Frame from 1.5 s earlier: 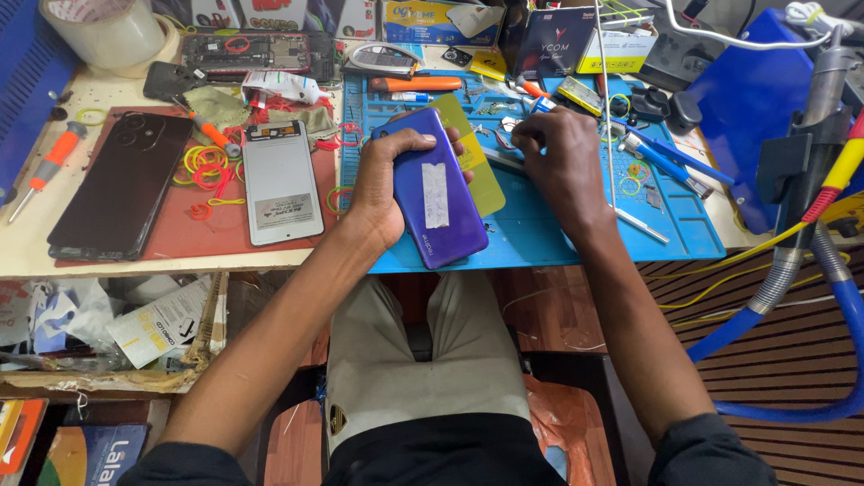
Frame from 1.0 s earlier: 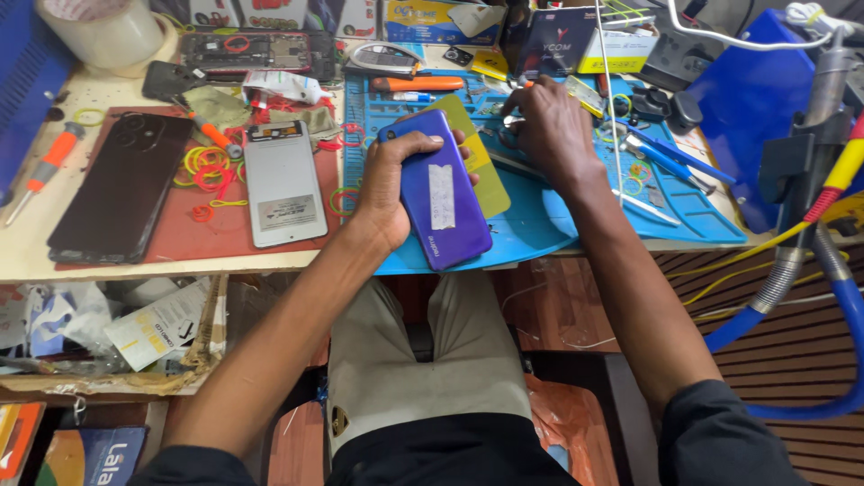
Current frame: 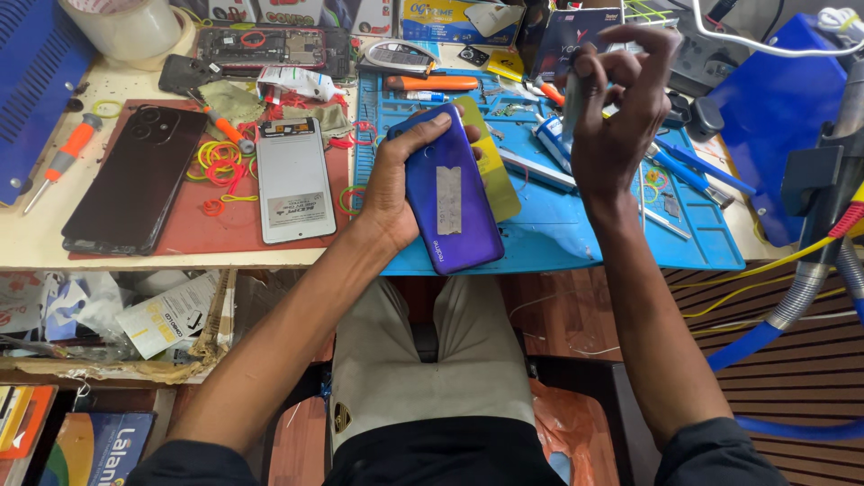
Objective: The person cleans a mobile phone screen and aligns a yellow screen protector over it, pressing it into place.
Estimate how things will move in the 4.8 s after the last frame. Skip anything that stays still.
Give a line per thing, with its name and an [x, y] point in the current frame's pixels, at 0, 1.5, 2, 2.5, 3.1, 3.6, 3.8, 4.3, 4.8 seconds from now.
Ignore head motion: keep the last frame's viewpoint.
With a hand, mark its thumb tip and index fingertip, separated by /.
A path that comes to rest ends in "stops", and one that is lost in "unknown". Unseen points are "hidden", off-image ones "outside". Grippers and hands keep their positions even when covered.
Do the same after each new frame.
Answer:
purple smartphone with tape label: [445, 190] [455, 200] [456, 202] [460, 205] [457, 211] [453, 215] stops
flat metal pry tool with green lettering: [572, 108] [556, 141] [557, 141] [542, 148] [558, 140] [549, 141] [552, 140] [551, 142] [551, 148]
left hand: [443, 119]/[458, 113] [471, 155]/[475, 118] [477, 156]/[480, 121] [485, 160]/[484, 126] [487, 173]/[486, 133] [483, 178]/[489, 135] [482, 182]/[488, 140] stops
right hand: [591, 60]/[608, 54] [499, 140]/[509, 131] [494, 136]/[507, 128] [486, 139]/[489, 127] [508, 150]/[504, 142] [506, 157]/[502, 150] [503, 159]/[502, 152] [502, 163]/[499, 156] [505, 166]/[500, 158]

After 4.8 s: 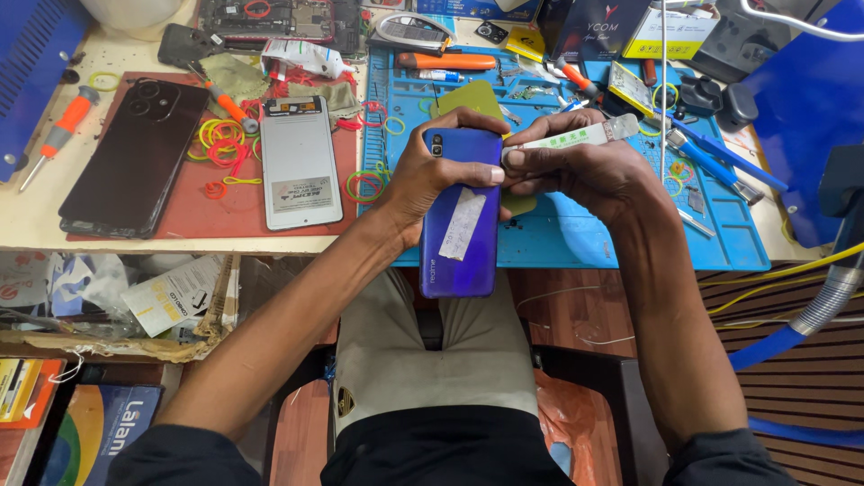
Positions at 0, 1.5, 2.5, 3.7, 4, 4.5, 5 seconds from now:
purple smartphone with tape label: [460, 212] [457, 185] [459, 194] [462, 195] [462, 196] stops
yellow screen protector sheet: [479, 105] [499, 149] [566, 91] [581, 130] [590, 126] [594, 121] [594, 113]
flat metal pry tool with green lettering: [571, 138] [525, 65] [553, 87] [552, 89] [552, 91] [545, 90] hidden
left hand: [498, 177]/[502, 134] [446, 112]/[459, 89] [466, 124]/[478, 101] [476, 127]/[484, 105] [480, 131]/[485, 109] [482, 133]/[490, 115] [485, 137]/[495, 115]
right hand: [521, 156]/[516, 147] [498, 191]/[510, 131] [518, 136]/[516, 119] [504, 149]/[519, 135] stops

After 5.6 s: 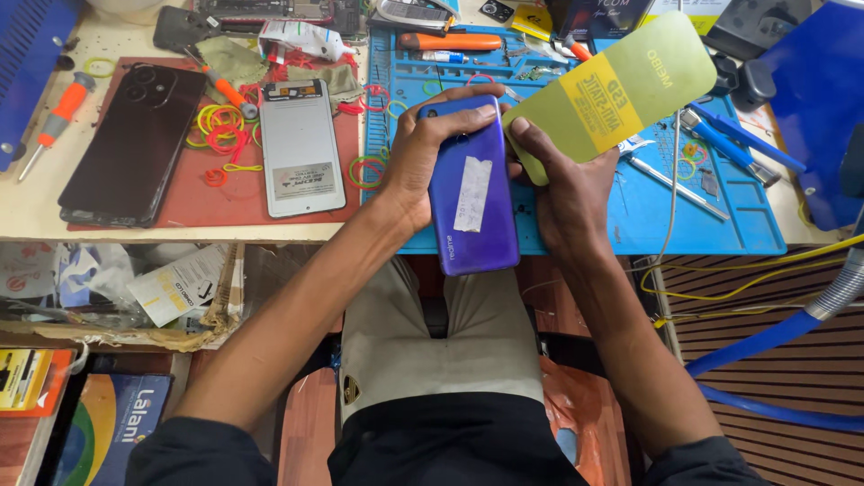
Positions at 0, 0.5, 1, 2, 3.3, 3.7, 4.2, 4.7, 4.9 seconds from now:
purple smartphone with tape label: [471, 186] [469, 185] [464, 192] [464, 202] stops
yellow screen protector sheet: [609, 97] [603, 106] [596, 91] [578, 87] [578, 71] [573, 72] [587, 80] stops
left hand: [487, 113]/[504, 94] [490, 116]/[503, 97] [490, 115]/[504, 102] [504, 137]/[510, 124] [508, 129]/[507, 132] [504, 124]/[503, 132] [501, 115]/[507, 124] [503, 123]/[499, 122] [507, 127]/[505, 128]
right hand: [521, 126]/[542, 107] [526, 127]/[549, 101] [518, 134]/[525, 119] [519, 163]/[523, 128] [523, 138]/[523, 121] [519, 140]/[516, 124] [524, 143]/[526, 121] stops

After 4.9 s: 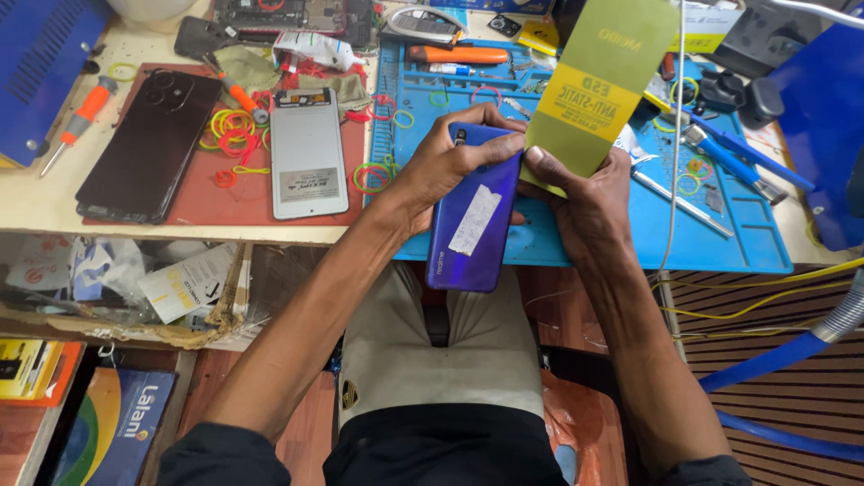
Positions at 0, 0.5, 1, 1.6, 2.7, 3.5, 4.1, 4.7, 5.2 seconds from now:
purple smartphone with tape label: [474, 208] [471, 211] [467, 218] [468, 221] [468, 228] [478, 220] [479, 210] [469, 198] [472, 200]
yellow screen protector sheet: [597, 92] [599, 90] [586, 87] [591, 110] [591, 110] [626, 84] [631, 88] [619, 65] [614, 59]
left hand: [519, 139]/[517, 139] [526, 148]/[524, 144] [525, 163]/[524, 160] [516, 147]/[511, 149] [521, 153]/[516, 166] [507, 143]/[531, 140] [499, 178]/[520, 149] [498, 145]/[521, 118] [500, 149]/[517, 125]
right hand: [534, 154]/[535, 137] [534, 157]/[539, 140] [537, 163]/[548, 141] [526, 187]/[533, 146] [528, 185]/[523, 166] [547, 143]/[545, 137] [544, 147]/[559, 110] [534, 139]/[530, 133] [535, 135]/[539, 141]

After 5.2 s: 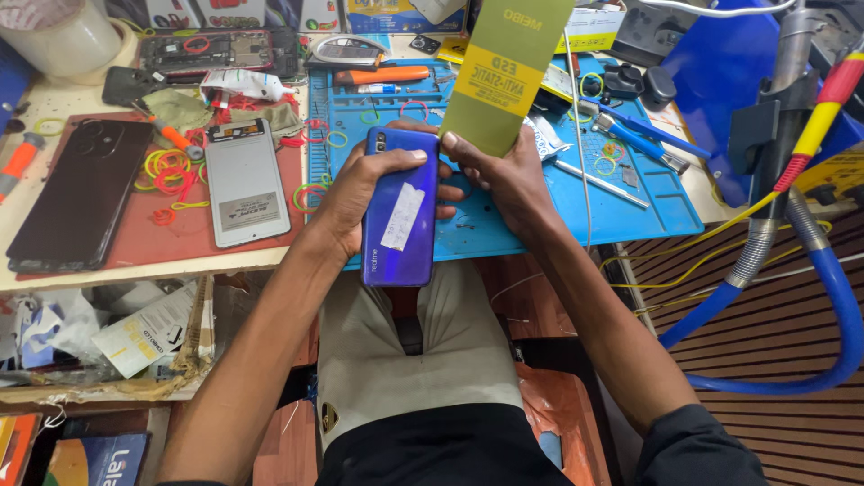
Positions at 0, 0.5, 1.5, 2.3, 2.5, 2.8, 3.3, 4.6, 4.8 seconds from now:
yellow screen protector sheet: [505, 65] [493, 75] [460, 76] [498, 84] [493, 82] [490, 86] [487, 90] [449, 78] [450, 80]
left hand: [418, 156]/[433, 133] [429, 162]/[434, 141] [437, 170]/[439, 152] [440, 161]/[434, 150] [448, 169]/[443, 163] [453, 178]/[450, 179] [458, 187]/[454, 191] [464, 193]/[458, 197] [464, 187]/[463, 194]
right hand: [449, 140]/[456, 145] [445, 156]/[457, 148] [455, 146]/[460, 150] [454, 153]/[457, 150] [457, 152]/[462, 150] [456, 158]/[465, 157] [462, 160]/[474, 156] [450, 152]/[461, 149] [450, 150]/[456, 150]

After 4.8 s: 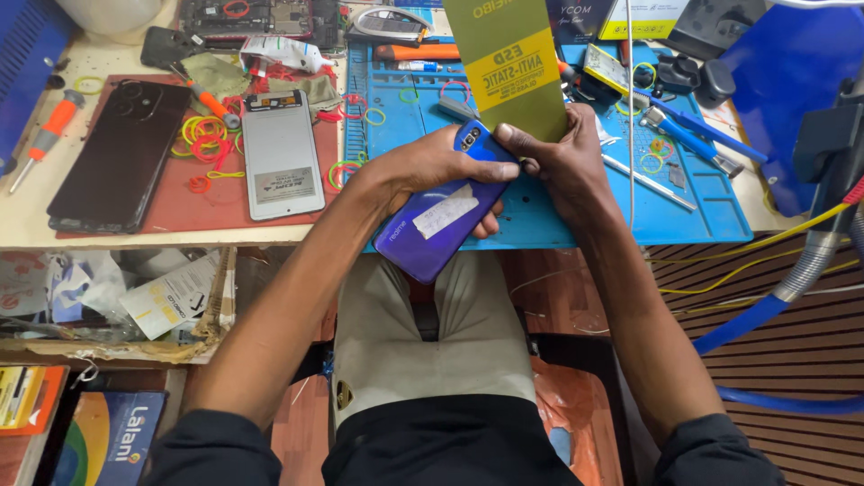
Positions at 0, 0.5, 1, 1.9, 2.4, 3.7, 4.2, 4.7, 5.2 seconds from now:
purple smartphone with tape label: [445, 201] [446, 193] [442, 191] [442, 190] [441, 183] [430, 162] [405, 120] [456, 103] [462, 154]
yellow screen protector sheet: [510, 57] [546, 74] [561, 72] [565, 71] [561, 84] [524, 85] [538, 82] [565, 40] [526, 20]
left hand: [514, 172]/[509, 179] [479, 97]/[501, 145] [443, 79]/[494, 142] [432, 90]/[492, 135] [443, 89]/[487, 112] [420, 80]/[445, 84] [344, 57]/[379, 52] [358, 60]/[458, 48] [466, 125]/[490, 75]
right hand: [501, 132]/[507, 133] [504, 134]/[509, 135] [492, 142]/[501, 136] [498, 142]/[496, 127] [488, 139]/[491, 115] [474, 167]/[485, 152] [483, 157]/[500, 147] [532, 104]/[530, 99] [544, 86]/[533, 96]

